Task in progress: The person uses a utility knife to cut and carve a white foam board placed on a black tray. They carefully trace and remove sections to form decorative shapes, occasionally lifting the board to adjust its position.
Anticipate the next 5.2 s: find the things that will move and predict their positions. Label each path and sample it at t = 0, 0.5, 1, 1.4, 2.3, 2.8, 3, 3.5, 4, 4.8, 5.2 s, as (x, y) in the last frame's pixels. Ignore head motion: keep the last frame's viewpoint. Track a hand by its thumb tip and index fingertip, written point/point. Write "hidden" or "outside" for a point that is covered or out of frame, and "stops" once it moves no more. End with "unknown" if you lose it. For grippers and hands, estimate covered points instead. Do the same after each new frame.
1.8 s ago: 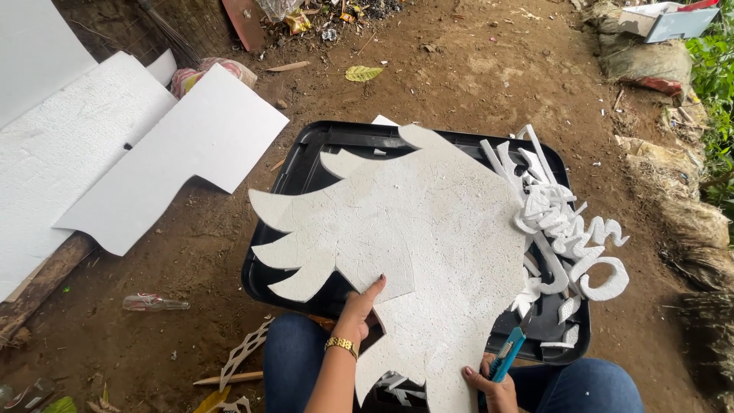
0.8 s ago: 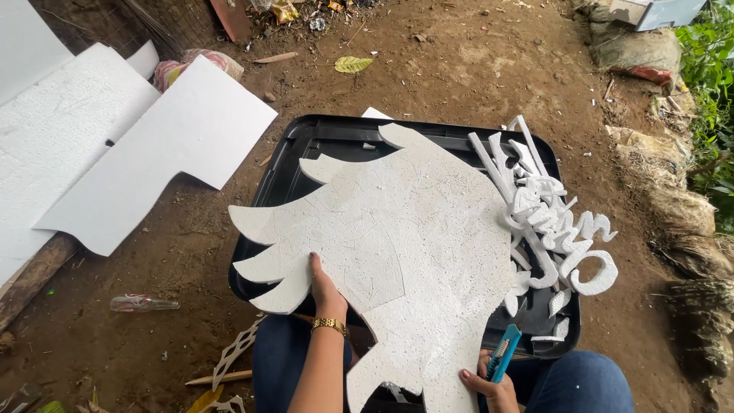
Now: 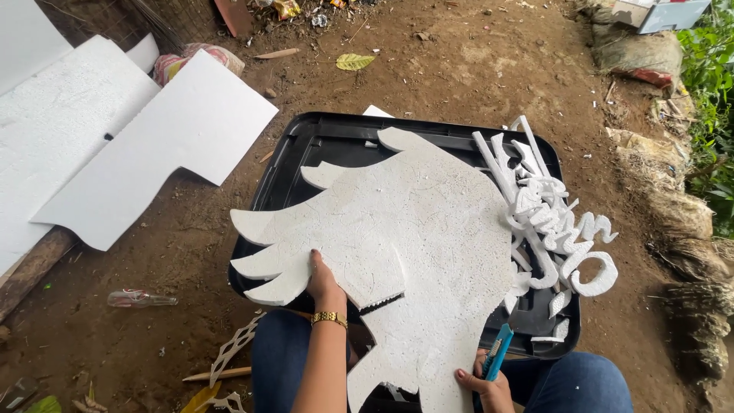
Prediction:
blue utility knife: (498, 351) (494, 349) (461, 270) (406, 203) (411, 212) (410, 212) (411, 212) (406, 222) (406, 229) (426, 253) (408, 253)
left hand: (314, 250)/(314, 262) (313, 253)/(319, 261) (307, 251)/(308, 259) (320, 255)/(325, 267) (346, 268)/(350, 272) (349, 265)/(353, 270) (347, 268)/(351, 273) (345, 269)/(351, 273) (346, 272)/(352, 275) (351, 269)/(353, 276) (348, 264)/(353, 270)
right hand: (457, 371)/(486, 375) (453, 371)/(482, 376) (445, 280)/(448, 281) (391, 226)/(384, 215) (396, 234)/(389, 223) (397, 234)/(389, 223) (397, 233)/(389, 222) (398, 249)/(395, 245) (397, 253)/(400, 255) (421, 250)/(417, 260) (407, 268)/(415, 245)

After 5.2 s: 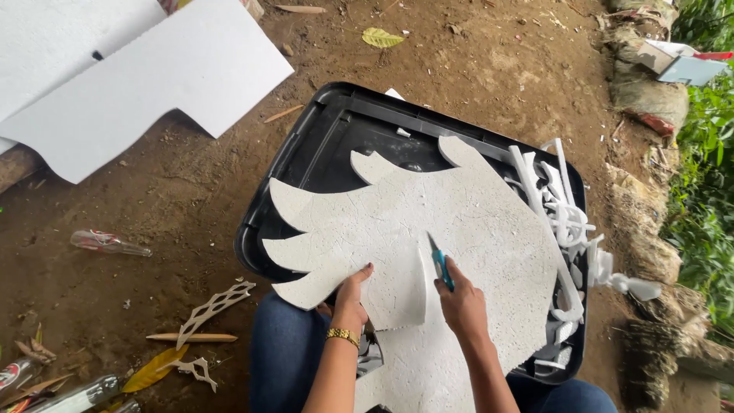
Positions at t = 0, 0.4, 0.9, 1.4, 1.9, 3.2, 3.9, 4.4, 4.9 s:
blue utility knife: (440, 263) (433, 275) (432, 275) (431, 282) (448, 292) (409, 249) (426, 250) (434, 244) (454, 239)
right hand: (440, 279)/(447, 255) (439, 293)/(440, 266) (438, 295)/(440, 273) (435, 299)/(435, 274) (457, 311)/(451, 290) (436, 245)/(416, 248) (450, 244)/(430, 246) (461, 242)/(443, 243) (480, 243)/(456, 237)

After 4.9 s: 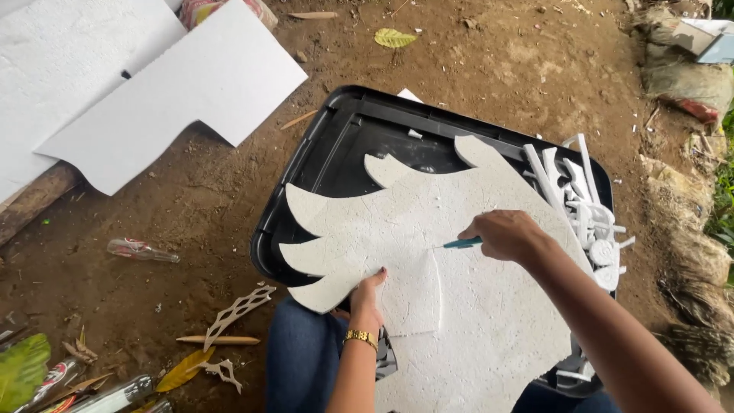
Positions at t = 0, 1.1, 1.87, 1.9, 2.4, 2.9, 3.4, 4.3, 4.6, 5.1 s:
blue utility knife: (462, 243) (421, 257) (409, 261) (408, 260) (394, 259) (403, 260) (423, 261) (435, 264) (431, 254) (389, 262)
right hand: (490, 248)/(465, 241) (447, 266)/(420, 252) (432, 273)/(410, 258) (431, 271)/(408, 256) (418, 264)/(399, 258) (431, 260)/(409, 253) (453, 260)/(429, 253) (461, 265)/(444, 258) (458, 266)/(429, 255) (420, 258)/(397, 260)

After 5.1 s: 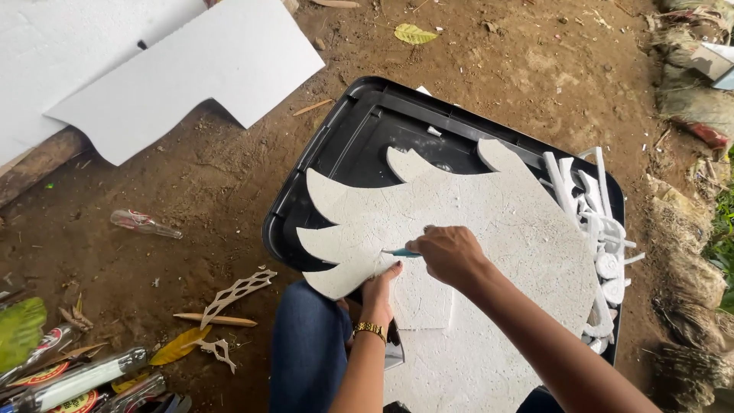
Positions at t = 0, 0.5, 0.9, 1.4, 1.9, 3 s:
blue utility knife: (405, 252) (395, 241) (405, 243) (482, 273) (547, 355) (528, 405)
small squarish white foam piece: hidden hidden (418, 288) (425, 281) (449, 356) (487, 355)
left hand: (401, 264)/(392, 264) (402, 266)/(386, 267) (397, 260)/(388, 264) (402, 270)/(404, 273) (441, 347)/(435, 334) (335, 343)/(327, 310)
right hand: (437, 251)/(412, 252) (416, 236)/(403, 237) (435, 244)/(419, 241) (481, 295)/(482, 299) (517, 369)/(514, 374) outside/(536, 412)

